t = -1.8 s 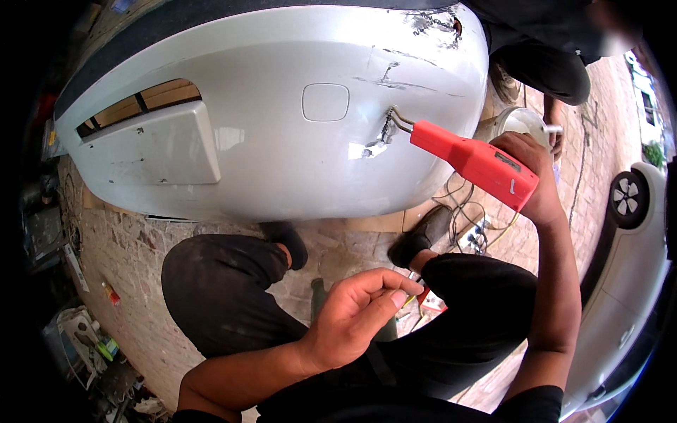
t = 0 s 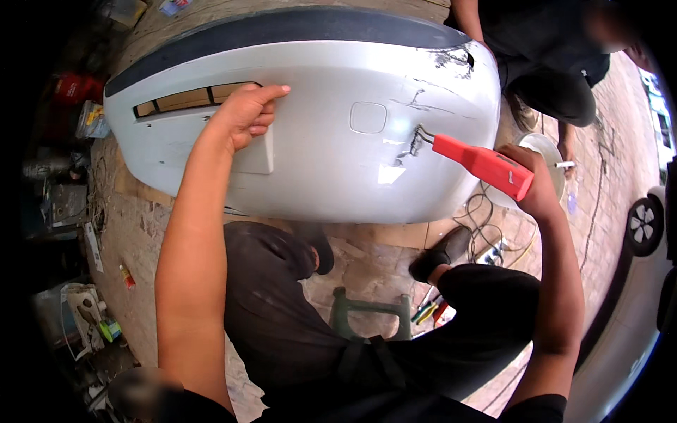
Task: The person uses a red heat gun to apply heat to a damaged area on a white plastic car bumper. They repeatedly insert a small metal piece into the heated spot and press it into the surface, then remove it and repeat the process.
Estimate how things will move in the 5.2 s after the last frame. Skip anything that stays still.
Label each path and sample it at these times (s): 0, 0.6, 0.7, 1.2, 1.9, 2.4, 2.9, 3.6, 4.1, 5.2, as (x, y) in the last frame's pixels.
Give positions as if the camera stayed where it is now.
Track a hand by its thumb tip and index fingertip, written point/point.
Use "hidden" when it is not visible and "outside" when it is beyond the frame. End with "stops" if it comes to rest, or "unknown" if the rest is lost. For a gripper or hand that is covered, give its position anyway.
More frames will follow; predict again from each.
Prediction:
red hot stapler gun: (487, 166) (486, 167) (487, 167) (483, 172) (481, 163) (482, 164) (483, 165) (481, 166) (477, 167) (472, 168)
left hand: (287, 86)/(260, 97) (279, 98)/(255, 100) (279, 98)/(256, 100) (279, 99)/(255, 102) (281, 100)/(259, 100) (280, 100)/(258, 100) (279, 99)/(257, 100) (280, 99)/(261, 99) (276, 93)/(258, 97) (407, 128)/(389, 138)
right hand: (496, 177)/(498, 164) (495, 178)/(497, 164) (494, 177)/(497, 164) (493, 180)/(496, 169) (495, 171)/(497, 158) (494, 173)/(498, 159) (494, 175)/(499, 164) (491, 178)/(494, 165) (490, 176)/(484, 146) (490, 179)/(484, 150)

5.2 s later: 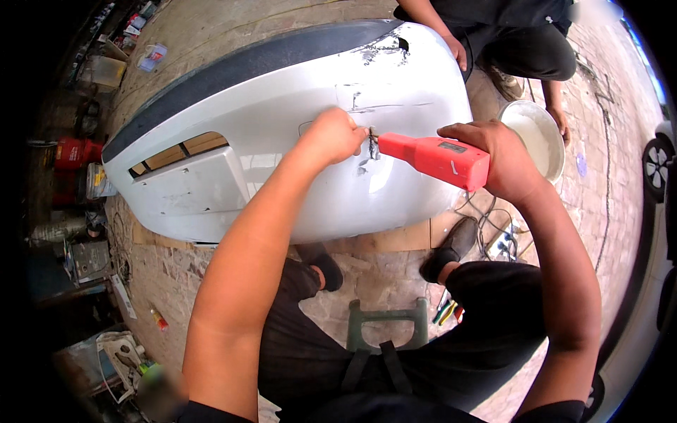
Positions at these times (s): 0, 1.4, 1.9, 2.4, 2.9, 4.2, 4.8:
left hand: (368, 135)/(354, 149) (336, 161)/(368, 131) (357, 153)/(334, 167) (369, 131)/(345, 145) (367, 132)/(350, 139) (220, 133)/(209, 147) (231, 138)/(217, 147)

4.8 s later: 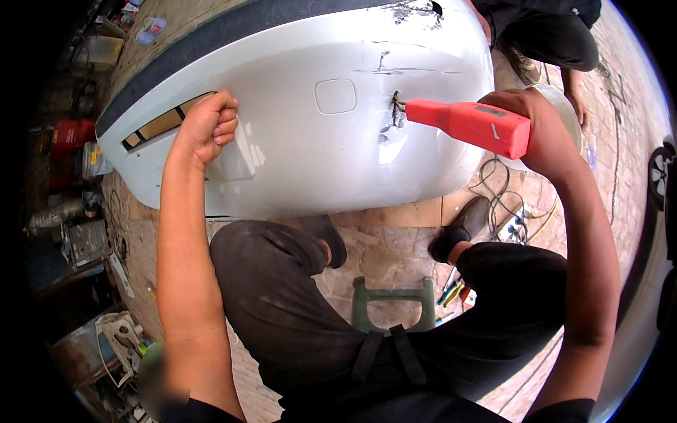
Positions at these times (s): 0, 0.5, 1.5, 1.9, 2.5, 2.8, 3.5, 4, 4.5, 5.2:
red hot stapler gun: (473, 124) (468, 120) (485, 142) (481, 134) (474, 127) (495, 161) (490, 239) (498, 213) (487, 216) (489, 223)
bunch of metal staples: hidden hidden hidden hidden hidden hidden (414, 254) (428, 231) (441, 236) (441, 248)
left hand: (234, 99)/(217, 108) (233, 103)/(218, 109) (235, 87)/(222, 104) (236, 89)/(222, 105) (235, 99)/(224, 108) (227, 92)/(222, 105) (416, 250)/(430, 234) (416, 239)/(439, 190) (437, 257)/(457, 192) (431, 256)/(461, 203)
right hand: (493, 137)/(485, 114) (490, 132)/(480, 111) (504, 151)/(493, 118) (498, 143)/(489, 117) (493, 139)/(486, 122) (514, 169)/(504, 148) (449, 263)/(462, 236) (451, 243)/(464, 220) (445, 249)/(467, 214) (448, 250)/(470, 217)

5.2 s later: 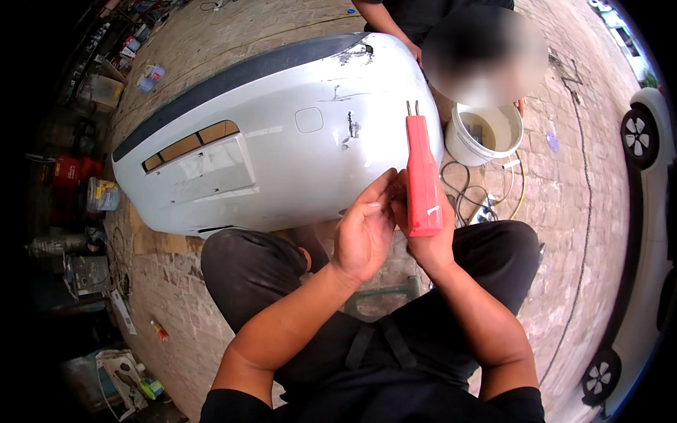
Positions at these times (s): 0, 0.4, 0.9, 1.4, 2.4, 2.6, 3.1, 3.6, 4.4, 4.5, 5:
red hot stapler gun: (422, 180) (423, 175) (431, 174) (430, 173) (440, 215) (440, 212) (443, 215) (444, 216) (449, 224) (448, 224) (436, 226)
wavy metal staple: hidden hidden (394, 199) (402, 195) (292, 171) (298, 177) (308, 184) (311, 186) (323, 202) (323, 203) (320, 182)
left hand: (375, 201)/(396, 170) (377, 195)/(399, 168) (385, 191)/(400, 180) (394, 207)/(399, 189) (282, 175)/(297, 166) (293, 188)/(305, 173) (305, 197)/(316, 176) (305, 199)/(319, 177) (306, 212)/(318, 193) (304, 215)/(316, 198) (311, 191)/(314, 176)
right hand: (395, 205)/(407, 180) (395, 201)/(407, 177) (402, 203)/(407, 184) (402, 199)/(412, 182) (428, 262)/(414, 245) (427, 264)/(412, 248) (429, 265)/(414, 251) (430, 266)/(416, 251) (428, 266)/(417, 253) (428, 267)/(415, 253) (413, 258)/(407, 240)

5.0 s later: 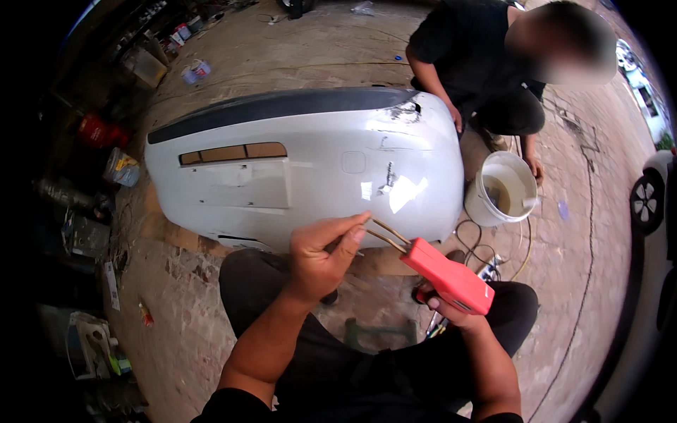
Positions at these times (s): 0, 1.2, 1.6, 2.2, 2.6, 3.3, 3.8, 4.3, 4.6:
red hot stapler gun: (449, 277) (453, 229) (455, 231) (471, 229) (513, 301) (457, 336) stops
teal-handled screwdriver: hidden hidden hidden hidden hidden (429, 363) (421, 365) (415, 367) (423, 356)
wavy metal staple: (366, 222) (394, 190) (397, 189) (414, 190) hidden hidden hidden hidden hidden
left hand: (361, 229)/(366, 217) (391, 208)/(393, 201) (387, 223)/(386, 193) (398, 225)/(396, 209) (376, 239)/(379, 240) (399, 276)/(399, 280) (389, 264)/(389, 266) (371, 263)/(372, 257) (387, 280)/(387, 273)
right hand: (428, 300)/(426, 284) (452, 226)/(450, 214) (455, 221)/(454, 209) (472, 224)/(471, 211) (505, 316)/(521, 298) (445, 347)/(456, 341) (406, 356)/(412, 349) (408, 367)/(413, 366) (410, 369)/(415, 366)

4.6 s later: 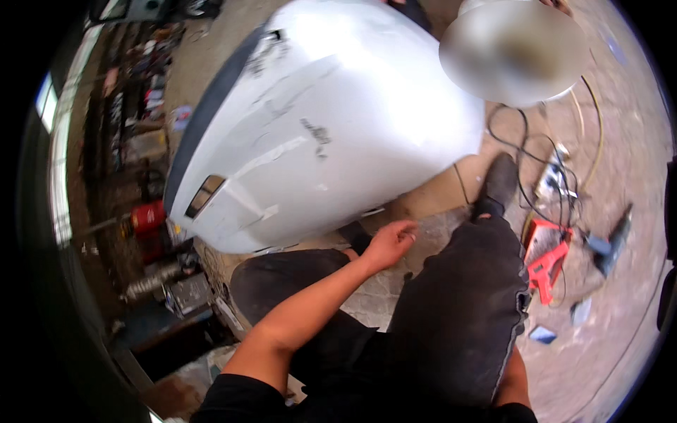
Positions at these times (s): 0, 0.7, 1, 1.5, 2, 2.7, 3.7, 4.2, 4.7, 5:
teal-handled screwdriver: (489, 306) (371, 298) (293, 180) (295, 169) (293, 168) (292, 172) (296, 158) (302, 167) (294, 175) (293, 173)
left hand: (411, 234)/(412, 222) (244, 162)/(237, 165) (251, 160)/(245, 173) (253, 161)/(245, 178) (239, 172)/(228, 177) (361, 200)/(383, 167) (355, 221)/(364, 171) (356, 222)/(361, 173) (350, 225)/(358, 175) (349, 226)/(354, 178)
right hand: (493, 307)/(500, 301) (440, 293)/(446, 221) (342, 169)/(352, 152) (337, 155)/(354, 145) (336, 151)/(352, 144) (337, 160)/(344, 144) (351, 169)/(350, 143) (353, 175)/(354, 151) (340, 174)/(345, 153) (338, 170)/(344, 150)

